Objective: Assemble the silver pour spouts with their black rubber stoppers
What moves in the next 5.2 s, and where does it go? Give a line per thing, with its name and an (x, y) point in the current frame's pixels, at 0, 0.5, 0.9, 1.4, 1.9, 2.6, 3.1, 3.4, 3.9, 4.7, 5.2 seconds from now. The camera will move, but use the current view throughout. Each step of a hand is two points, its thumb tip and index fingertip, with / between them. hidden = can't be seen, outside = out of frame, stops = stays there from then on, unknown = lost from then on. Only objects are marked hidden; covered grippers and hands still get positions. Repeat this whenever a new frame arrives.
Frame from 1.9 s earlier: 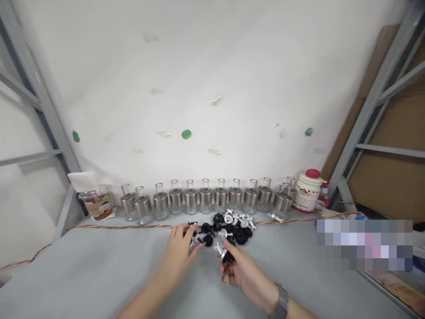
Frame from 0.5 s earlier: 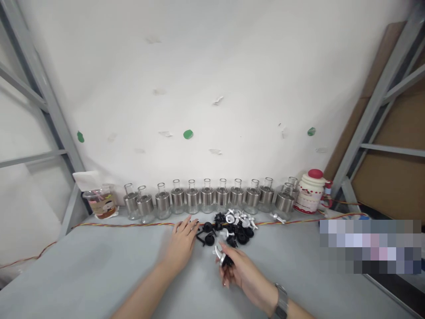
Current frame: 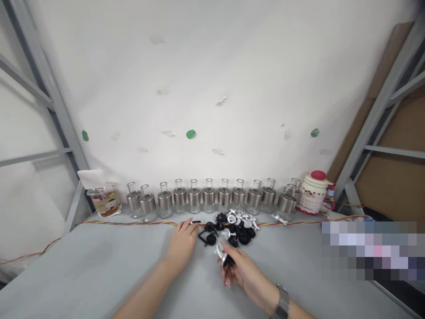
silver pour spout with black stopper: (226, 259) (226, 259) (226, 259) (225, 259) (226, 257) (226, 259) (227, 259) (227, 261) (227, 263) (226, 257) (230, 250)
left hand: (193, 235)/(202, 229) (192, 233)/(196, 235) (195, 234)/(199, 237) (196, 234)/(198, 233) (214, 246)/(214, 245) (217, 250)/(216, 253) (217, 247)/(212, 255) (217, 251)/(212, 258) (217, 259)/(219, 268) (216, 257)/(220, 249) (202, 245)/(206, 234)
right hand: (222, 242)/(220, 259) (223, 243)/(220, 259) (222, 242)/(220, 260) (222, 241)/(220, 259) (224, 240)/(223, 257) (224, 240)/(222, 258) (223, 241)/(225, 258) (223, 241)/(223, 257) (224, 244)/(222, 262) (230, 239)/(222, 253) (231, 235)/(225, 246)

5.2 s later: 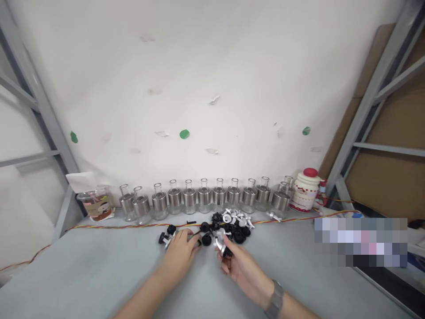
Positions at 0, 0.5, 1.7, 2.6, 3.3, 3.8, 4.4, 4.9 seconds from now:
silver pour spout with black stopper: (224, 250) (222, 251) (218, 252) (218, 253) (220, 248) (218, 250) (202, 263) (207, 266)
small black spout flap: (195, 240) (195, 240) (195, 233) (201, 242) (204, 241) (207, 245) (209, 245) (212, 247)
left hand: (197, 246)/(201, 234) (194, 244)/(195, 237) (199, 235)/(200, 235) (201, 237)/(202, 243) (201, 246)/(207, 239) (211, 251)/(211, 252) (208, 244)/(210, 249) (208, 245)/(213, 249)
right hand: (225, 235)/(219, 246) (223, 236)/(217, 247) (220, 244)/(214, 246) (222, 240)/(212, 249) (224, 240)/(217, 240) (222, 239)/(217, 247) (220, 249)/(222, 260) (220, 245)/(223, 258)

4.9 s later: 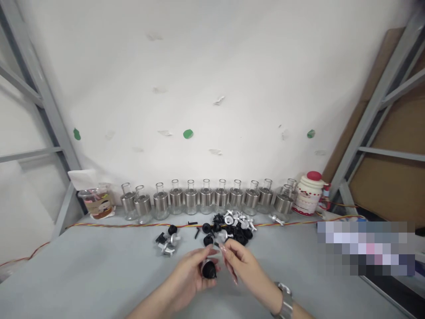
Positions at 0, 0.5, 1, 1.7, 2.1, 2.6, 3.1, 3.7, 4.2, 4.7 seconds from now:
silver pour spout with black stopper: (209, 268) (213, 256) (214, 267) stops
small black spout flap: (218, 249) (220, 251) (220, 259) stops
left hand: (211, 247)/(215, 251) (216, 258)/(220, 242) (218, 271)/(225, 248) (214, 267)/(222, 266) (214, 265)/(221, 267) (213, 255)/(217, 270) (215, 255)/(223, 269) (211, 250)/(219, 267) (212, 251)/(217, 271) (212, 253)/(218, 273)
right hand: (223, 247)/(226, 261) (229, 247)/(232, 267) (229, 251)/(232, 274) (225, 255)/(227, 274) (222, 254)/(230, 269) (222, 256)/(227, 273) (224, 262)/(224, 273) stops

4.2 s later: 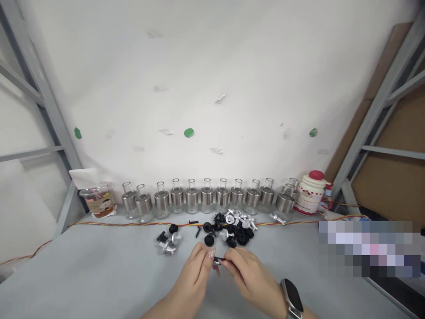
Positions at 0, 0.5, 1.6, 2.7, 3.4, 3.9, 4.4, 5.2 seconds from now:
silver pour spout with black stopper: (216, 263) (217, 264) (219, 271) (217, 266) (218, 262) (214, 269) (209, 262) (209, 273)
small black spout flap: (219, 259) (219, 260) (221, 272) hidden (220, 259) (220, 261) (216, 260) (210, 259)
left hand: (213, 250)/(218, 270) (213, 253)/(219, 272) (218, 279)/(227, 274) (214, 254)/(217, 276) (216, 253)/(218, 274) (219, 254)/(216, 272) (217, 252)/(207, 267) (215, 261)/(218, 278)
right hand: (227, 262)/(226, 270) (226, 262)/(226, 271) (230, 271)/(227, 278) (225, 264)/(227, 274) (225, 262)/(226, 275) (221, 264)/(224, 276) (223, 258)/(223, 267) (220, 268)/(219, 276)

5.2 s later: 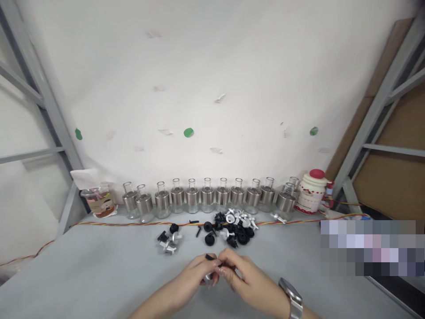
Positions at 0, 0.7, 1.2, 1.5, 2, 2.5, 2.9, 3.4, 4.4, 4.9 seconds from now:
silver pour spout with black stopper: (209, 272) (214, 264) (218, 261) (217, 265) (216, 265) (219, 262) (219, 263) (202, 253) (263, 213) (261, 218)
small black spout flap: (210, 258) (217, 263) (221, 259) (220, 264) (220, 263) (223, 260) (220, 263) (202, 250) hidden hidden
left hand: (216, 260)/(218, 277) (212, 251)/(217, 272) (215, 257)/(223, 270) (218, 269)/(223, 268) (218, 270)/(224, 265) (216, 261)/(224, 274) (218, 255)/(216, 276) (216, 247)/(209, 257) (210, 244)/(215, 236) (210, 247)/(206, 229)
right hand: (220, 267)/(219, 275) (225, 264)/(228, 267) (227, 260)/(228, 273) (230, 263)/(225, 269) (229, 264)/(223, 268) (228, 263)/(227, 272) (225, 266)/(224, 275) (227, 261)/(220, 259) (267, 214)/(265, 210) (277, 220)/(275, 217)

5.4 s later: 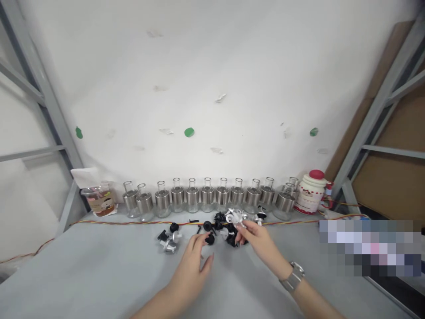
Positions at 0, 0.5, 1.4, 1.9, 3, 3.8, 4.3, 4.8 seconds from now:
silver pour spout: (239, 225) (221, 253) (213, 252) (211, 245) (211, 254) (212, 251) (212, 251) (215, 254)
black rubber stopper: hidden (239, 238) (239, 238) (230, 236) (215, 253) (217, 253) (216, 251) (220, 250)
left hand: (212, 256)/(212, 234) (205, 267)/(218, 243) (216, 257)/(216, 246) (214, 244)/(214, 242) (213, 248)/(213, 259) (223, 259)/(215, 260) (218, 257)/(213, 267) (211, 240)/(215, 249)
right hand: (236, 226)/(235, 232) (227, 256)/(221, 260) (242, 241)/(235, 236) (235, 232)/(231, 231) (224, 263)/(213, 255) (228, 265)/(217, 249) (226, 261)/(217, 250) (221, 252)/(222, 248)

